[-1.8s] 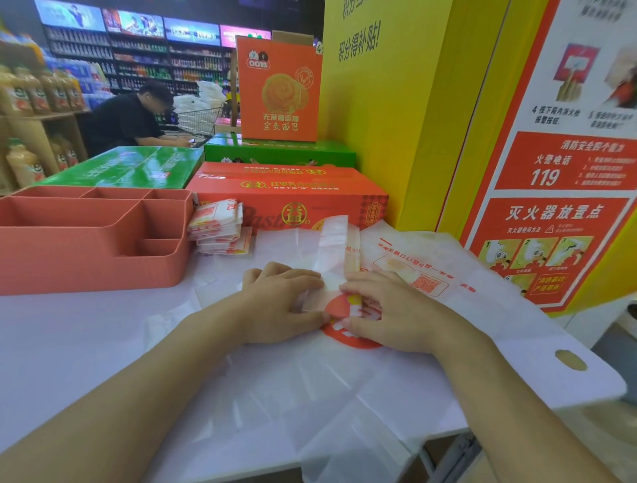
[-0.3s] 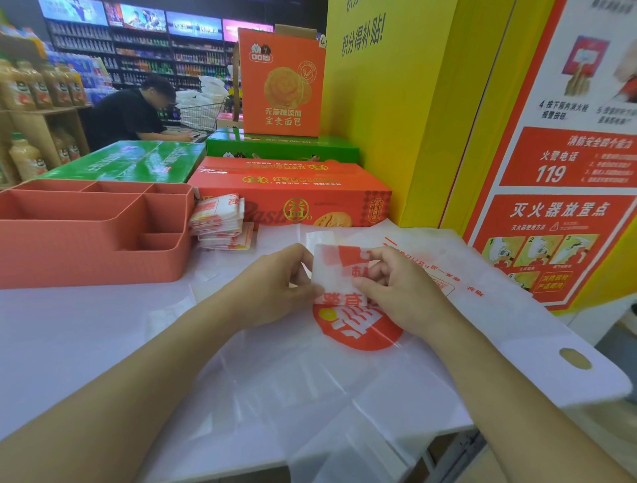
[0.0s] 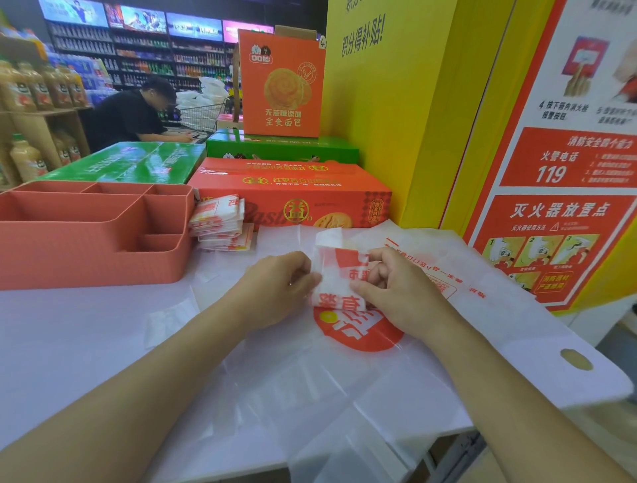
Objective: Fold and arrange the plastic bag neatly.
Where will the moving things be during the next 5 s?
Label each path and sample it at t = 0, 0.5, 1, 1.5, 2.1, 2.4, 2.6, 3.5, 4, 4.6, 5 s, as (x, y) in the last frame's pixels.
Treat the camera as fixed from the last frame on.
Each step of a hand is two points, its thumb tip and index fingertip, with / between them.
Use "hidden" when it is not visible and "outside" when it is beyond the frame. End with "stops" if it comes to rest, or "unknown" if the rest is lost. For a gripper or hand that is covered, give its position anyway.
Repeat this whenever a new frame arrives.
translucent plastic bag with red print: (338, 274) (338, 281) (336, 281) (338, 284) (338, 275) (337, 277) (341, 274) (335, 287) (331, 288) (344, 261) (310, 255)
left hand: (317, 273)/(305, 287) (317, 280)/(329, 271) (325, 290)/(331, 271) (327, 304)/(326, 274) (329, 275)/(324, 275) (320, 291)/(325, 274) (317, 277)/(312, 270) (317, 281)/(329, 265) (332, 303)/(328, 270) (319, 244)/(300, 253) (297, 265)/(313, 261)
right hand: (350, 278)/(359, 255) (349, 291)/(357, 253) (350, 297)/(335, 270) (342, 309)/(333, 274) (347, 284)/(345, 288) (351, 277)/(345, 271) (354, 269)/(354, 268) (350, 285)/(338, 262) (351, 292)/(339, 267) (357, 268)/(349, 268) (319, 297)/(312, 261)

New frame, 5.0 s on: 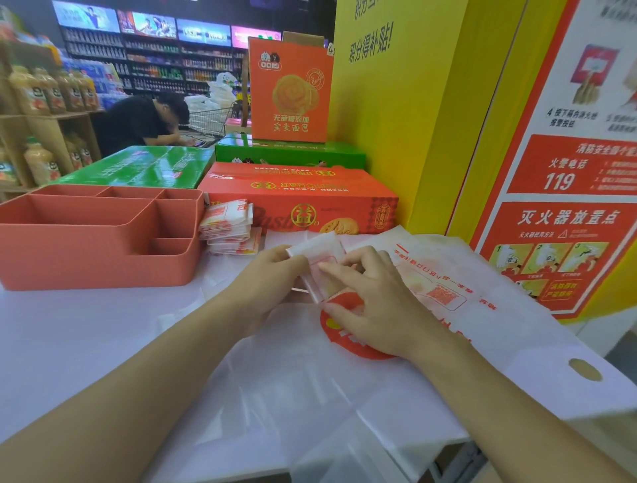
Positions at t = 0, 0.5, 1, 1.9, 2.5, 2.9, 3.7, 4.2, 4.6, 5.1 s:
translucent plastic bag with red print: (318, 261) (306, 265) (270, 205) (220, 206) (225, 205) stops
translucent plastic bag with red print: (353, 343) (353, 343) (353, 343) (353, 343) (331, 311) (336, 300) (334, 293) (315, 295) (311, 295) (307, 293)
left hand: (305, 270)/(321, 266) (286, 253)/(297, 257) (289, 296)/(292, 273) (296, 294)/(292, 272) (291, 299)/(294, 274) (333, 357)/(343, 323) (328, 380)/(349, 327) (295, 392)/(323, 343) (270, 369)/(300, 332) (211, 318)/(230, 333)
right hand: (327, 302)/(320, 266) (332, 270)/(332, 267) (292, 215)/(295, 220) (250, 194)/(257, 222) (333, 304)/(332, 299) (346, 295)/(351, 287) (405, 366)/(386, 317) (428, 361)/(400, 328) (437, 343)/(422, 329) (471, 302)/(467, 300)

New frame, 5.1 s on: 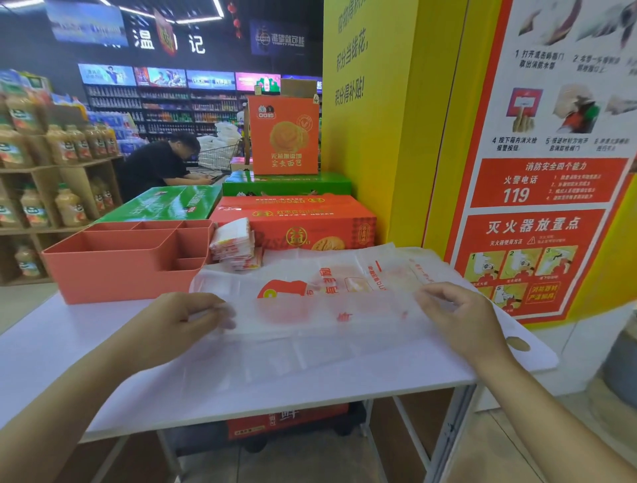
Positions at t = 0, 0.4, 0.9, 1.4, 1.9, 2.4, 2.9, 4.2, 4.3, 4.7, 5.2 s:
translucent plastic bag with red print: (304, 304) (305, 305) (307, 309) (305, 312) (319, 308) (319, 313) (320, 314) (313, 295) (314, 297) stops
left hand: (221, 312)/(235, 322) (239, 298)/(237, 300) (206, 306)/(204, 313) (199, 316)/(189, 308) (307, 328)/(320, 311) (316, 346)/(316, 314) (309, 334)/(311, 308) (286, 277)/(277, 286) (287, 275)/(278, 278) (287, 289)/(283, 287) (282, 282)/(267, 285)
right hand: (416, 292)/(415, 291) (419, 303)/(425, 277) (428, 299)/(431, 283) (426, 309)/(436, 278) (384, 318)/(368, 292) (368, 337)/(352, 315) (372, 331)/(363, 313) (419, 285)/(426, 275) (420, 288)/(428, 271) (415, 300)/(427, 269) (424, 298)/(426, 275)

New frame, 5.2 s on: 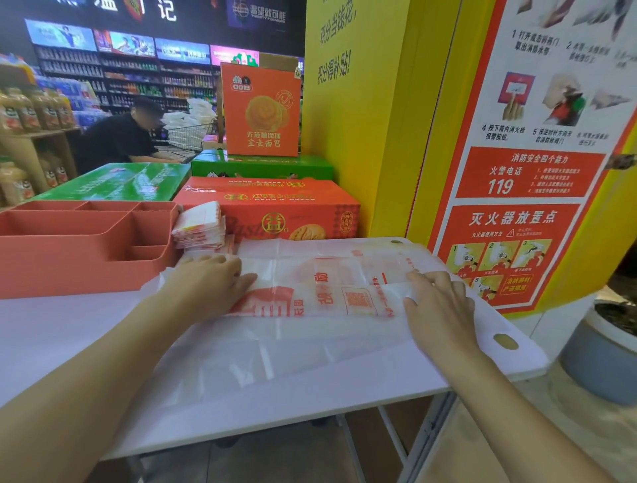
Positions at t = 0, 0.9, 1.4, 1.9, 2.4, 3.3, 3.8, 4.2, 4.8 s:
translucent plastic bag with red print: (294, 296) (299, 297) (302, 301) (304, 304) (304, 301) (295, 284) (302, 277) (300, 286) (304, 286)
left hand: (256, 274)/(239, 277) (280, 291)/(271, 285) (291, 313)/(292, 281) (293, 310)/(305, 285) (293, 318)/(295, 282) (260, 278)/(251, 289) (244, 259)/(216, 261) (211, 278)/(201, 259) (292, 295)/(299, 275)
right hand: (411, 293)/(413, 268) (415, 294)/(401, 274) (321, 316)/(313, 293) (319, 315)/(312, 290) (340, 310)/(339, 286) (389, 284)/(389, 293) (403, 274)/(411, 279) (403, 289)/(422, 267) (316, 280)/(316, 260)

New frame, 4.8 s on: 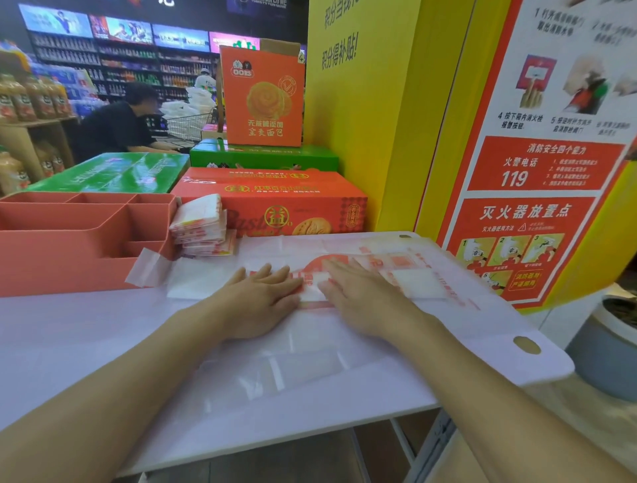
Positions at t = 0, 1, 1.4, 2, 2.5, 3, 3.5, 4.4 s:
translucent plastic bag with red print: (311, 284) (306, 274) (316, 258) (301, 285) (291, 283) (289, 276) (283, 278) (278, 270)
left hand: (298, 294)/(304, 272) (267, 282)/(279, 277) (272, 265)/(254, 283) (256, 294)/(259, 286) (258, 285)/(265, 279) (252, 287)/(266, 287) (241, 277)/(249, 281) (225, 254)/(222, 253)
right hand: (324, 279)/(323, 256) (340, 269)/(335, 278) (377, 239)/(371, 250) (350, 270)/(349, 284) (263, 332)/(265, 293) unknown

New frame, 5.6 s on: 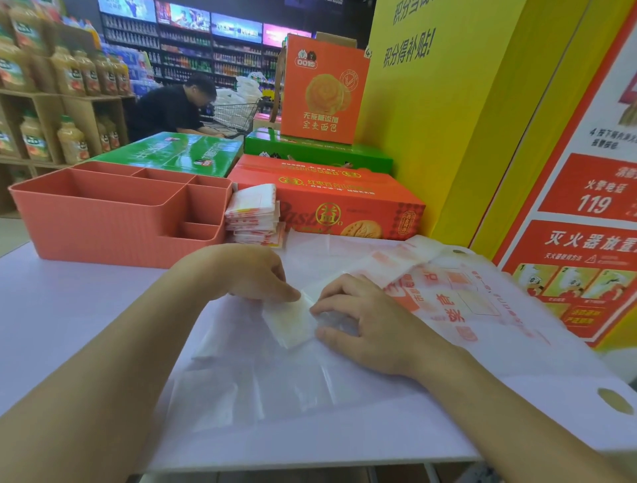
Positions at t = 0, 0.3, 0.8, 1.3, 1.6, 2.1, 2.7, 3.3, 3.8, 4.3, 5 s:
translucent plastic bag with red print: (333, 284) (338, 278) (344, 280) (347, 287) (347, 288) (346, 287) (346, 287) (346, 280) (358, 280) stops
left hand: (300, 294)/(283, 292) (301, 277)/(305, 283) (322, 280)/(311, 285) (326, 287)/(315, 288) (329, 287)/(337, 276) (336, 302)/(338, 275) (315, 318)/(334, 284) (318, 286)/(330, 279) (330, 282)/(320, 282) (335, 278)/(328, 274) (341, 280)/(350, 277)
right hand: (317, 329)/(310, 311) (310, 341)/(316, 305) (347, 295)/(346, 291) (358, 296)/(355, 275) (357, 298)/(335, 275) (338, 310)/(340, 275) (330, 328)/(352, 321) (348, 297)/(350, 299) (364, 293)/(382, 319) (363, 303)/(378, 322) (356, 301)/(352, 275)

